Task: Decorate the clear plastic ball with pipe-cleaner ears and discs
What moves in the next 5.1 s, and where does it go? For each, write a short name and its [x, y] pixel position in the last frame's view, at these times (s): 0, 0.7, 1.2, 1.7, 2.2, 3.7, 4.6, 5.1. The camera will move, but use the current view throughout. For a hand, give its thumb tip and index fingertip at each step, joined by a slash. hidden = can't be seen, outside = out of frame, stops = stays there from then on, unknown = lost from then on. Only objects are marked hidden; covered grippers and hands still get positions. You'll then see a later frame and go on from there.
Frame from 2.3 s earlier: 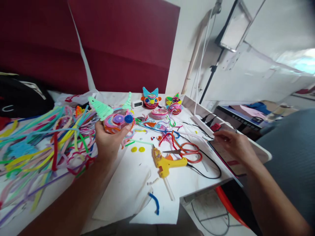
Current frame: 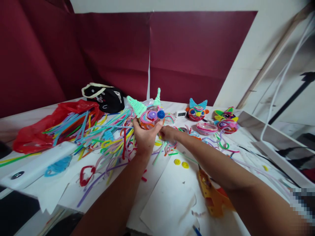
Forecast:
decorated plastic ball with mint-green ears: [150, 117] [151, 118] [152, 118] [153, 118] [171, 125] [200, 145] [170, 131] [165, 135]
yellow pipe-cleaner disc: [158, 144] [158, 142] [164, 137] [168, 127] [222, 126] [228, 150] [243, 153] [237, 156]
left hand: [161, 121]/[146, 118] [161, 121]/[146, 118] [162, 121]/[147, 117] [163, 122]/[148, 117] [177, 132]/[163, 122] [188, 150]/[186, 138] [167, 134]/[160, 126] [165, 138]/[157, 131]
right hand: [158, 139]/[158, 135] [156, 143]/[156, 140] [161, 136]/[161, 134] [167, 126]/[166, 127] [222, 130]/[224, 124] [224, 153]/[226, 151] [238, 156]/[236, 152] [233, 158]/[231, 156]

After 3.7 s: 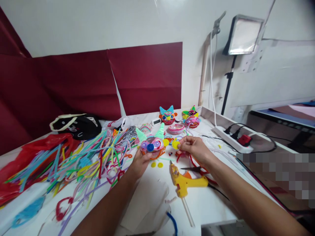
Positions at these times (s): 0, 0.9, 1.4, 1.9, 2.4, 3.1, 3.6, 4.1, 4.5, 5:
decorated plastic ball with mint-green ears: [153, 147] [133, 142] [134, 147] stops
yellow pipe-cleaner disc: [176, 144] [182, 143] [180, 146] [179, 148] [179, 149] [178, 150] [179, 149] [179, 149] [174, 153] [170, 158]
left hand: [153, 153]/[152, 144] [137, 145]/[132, 140] [139, 149]/[132, 145] [142, 153]/[133, 147] [143, 154]/[133, 146] [140, 152]/[129, 142] [137, 152]/[122, 142] unknown
right hand: [176, 147]/[180, 145] [182, 147]/[186, 143] [180, 149]/[184, 147] [178, 152]/[183, 148] [178, 153]/[183, 149] [178, 153]/[183, 150] [178, 153]/[182, 150] [178, 152]/[182, 150] [173, 154]/[177, 152] [167, 157]/[171, 162]

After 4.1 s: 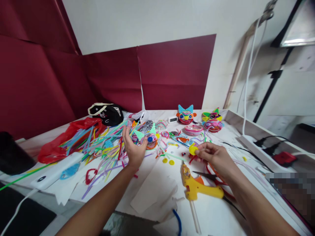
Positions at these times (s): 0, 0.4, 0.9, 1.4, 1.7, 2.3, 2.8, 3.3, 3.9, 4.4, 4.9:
yellow pipe-cleaner disc: [193, 150] [188, 152] [182, 157] [179, 159] [180, 157] [182, 155] [184, 155] [184, 153] [184, 155] stops
right hand: [193, 153]/[197, 151] [188, 153]/[191, 152] [180, 155]/[184, 160] [177, 158]/[183, 165] [177, 158]/[183, 165] [179, 153]/[184, 161] [179, 157]/[186, 164] [179, 155]/[184, 162] [178, 157]/[183, 162] [178, 159]/[185, 164] [177, 160]/[185, 161]

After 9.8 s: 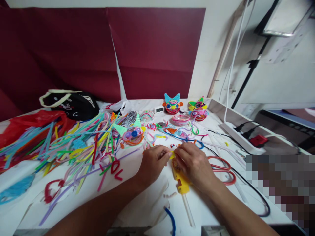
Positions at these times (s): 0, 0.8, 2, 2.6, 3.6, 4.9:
left hand: [169, 153]/[170, 158] [172, 151]/[170, 153] [170, 154]/[173, 155] [170, 154]/[172, 153] [174, 157]/[172, 155] [174, 153]/[171, 150]
right hand: [176, 154]/[175, 157] [174, 151]/[174, 155] [176, 153]/[175, 159] [174, 153]/[175, 158] [174, 154]/[175, 157] [196, 183]/[183, 173]

